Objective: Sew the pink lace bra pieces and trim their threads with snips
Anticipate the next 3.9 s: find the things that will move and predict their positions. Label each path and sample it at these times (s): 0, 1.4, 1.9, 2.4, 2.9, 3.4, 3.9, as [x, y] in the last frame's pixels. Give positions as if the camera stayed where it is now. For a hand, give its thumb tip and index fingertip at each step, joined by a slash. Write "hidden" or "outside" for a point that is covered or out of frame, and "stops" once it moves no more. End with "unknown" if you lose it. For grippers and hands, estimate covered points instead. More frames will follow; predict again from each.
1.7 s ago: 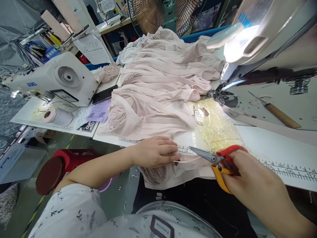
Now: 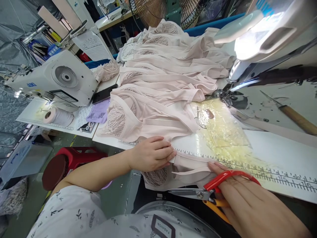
scissors with red and yellow handles: [209, 194] [214, 195] [215, 194] [217, 193] [218, 191] [214, 175] [211, 156]
left hand: [172, 163]/[176, 156] [173, 162]/[178, 154] [172, 165]/[176, 156] [173, 164]/[177, 156] [171, 160]/[178, 154] [173, 167]/[179, 156] [178, 159]/[175, 155]
right hand: [220, 193]/[206, 173] [231, 191]/[212, 178] unknown

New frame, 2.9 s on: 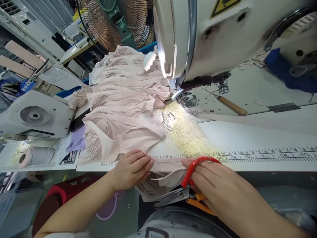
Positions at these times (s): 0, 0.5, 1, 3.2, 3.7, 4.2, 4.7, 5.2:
scissors with red and yellow handles: [188, 190] [182, 176] [179, 158] hidden [174, 141] [191, 163] [245, 192] [244, 212]
pink lace bra: [158, 178] [156, 181] [158, 177] [189, 203] [174, 194] stops
pink lace bra: [116, 136] [116, 136] [116, 136] [116, 136] [125, 134] [129, 143] [134, 167] [172, 205]
left hand: [150, 172]/[154, 163] [151, 178]/[155, 165] [156, 168]/[153, 165] [171, 233]/[167, 222] [89, 132]/[83, 122] [92, 139]/[93, 134] [75, 178]/[77, 174] [155, 202]/[162, 194]
right hand: [199, 175]/[188, 177] [192, 170]/[198, 183] [181, 164]/[185, 165] unknown

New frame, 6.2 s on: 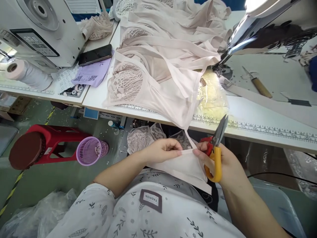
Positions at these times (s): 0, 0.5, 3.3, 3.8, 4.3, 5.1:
scissors with red and yellow handles: [215, 148] [221, 146] hidden [212, 153] [219, 156] [229, 161]
pink lace bra: [171, 161] [173, 160] [167, 163] [162, 165] [188, 165] [174, 159]
left hand: [184, 154]/[181, 155] [192, 153]/[182, 156] [188, 153]/[182, 153] [181, 156]/[175, 154] [206, 154]/[202, 147] [166, 150]/[158, 150]

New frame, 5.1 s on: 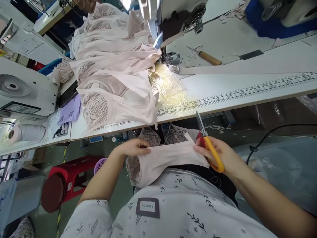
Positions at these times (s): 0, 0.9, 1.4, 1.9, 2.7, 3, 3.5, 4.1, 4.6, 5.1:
scissors with red and yellow handles: [207, 142] [209, 144] [203, 152] [208, 153] [207, 149] [202, 154] [205, 158] [211, 165] [215, 158] [206, 142]
pink lace bra: [161, 159] [167, 157] [168, 155] [169, 154] [170, 156] [169, 156] [168, 159] [185, 167] [182, 165] [179, 162]
left hand: [151, 153]/[147, 155] [183, 147]/[181, 153] [189, 150]/[183, 152] [168, 143]/[163, 144] [160, 148]/[157, 149] [167, 152]/[169, 142] [177, 151]/[171, 154] [177, 169]/[185, 165] [179, 163]/[181, 163] [188, 157]/[182, 143]
right hand: [191, 148]/[199, 147] [190, 146]/[196, 147] [185, 153]/[191, 152] [193, 152]/[197, 150] [189, 147]/[194, 148] [187, 153]/[191, 152] unknown

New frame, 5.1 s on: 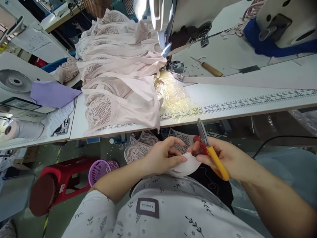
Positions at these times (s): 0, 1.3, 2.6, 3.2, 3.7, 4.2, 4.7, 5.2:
scissors with red and yellow handles: [209, 148] [218, 158] [218, 153] [189, 153] [211, 158] [213, 155] [211, 149] [211, 149]
pink lace bra: [181, 167] [172, 160] [178, 164] [172, 167] [175, 165] [174, 165] [174, 162] [172, 161]
left hand: [190, 162]/[184, 148] [170, 153]/[169, 150] [176, 154]/[172, 146] [182, 158]/[177, 151] [169, 156]/[170, 155] [161, 160]/[162, 156] [164, 151]/[160, 151] [161, 148]/[158, 149]
right hand: [192, 158]/[193, 154] [201, 156]/[208, 159] [198, 160]/[203, 158] [186, 155]/[198, 156] [194, 161]/[198, 158] [191, 161]/[197, 159] [194, 153]/[198, 155] [192, 152]/[193, 150]

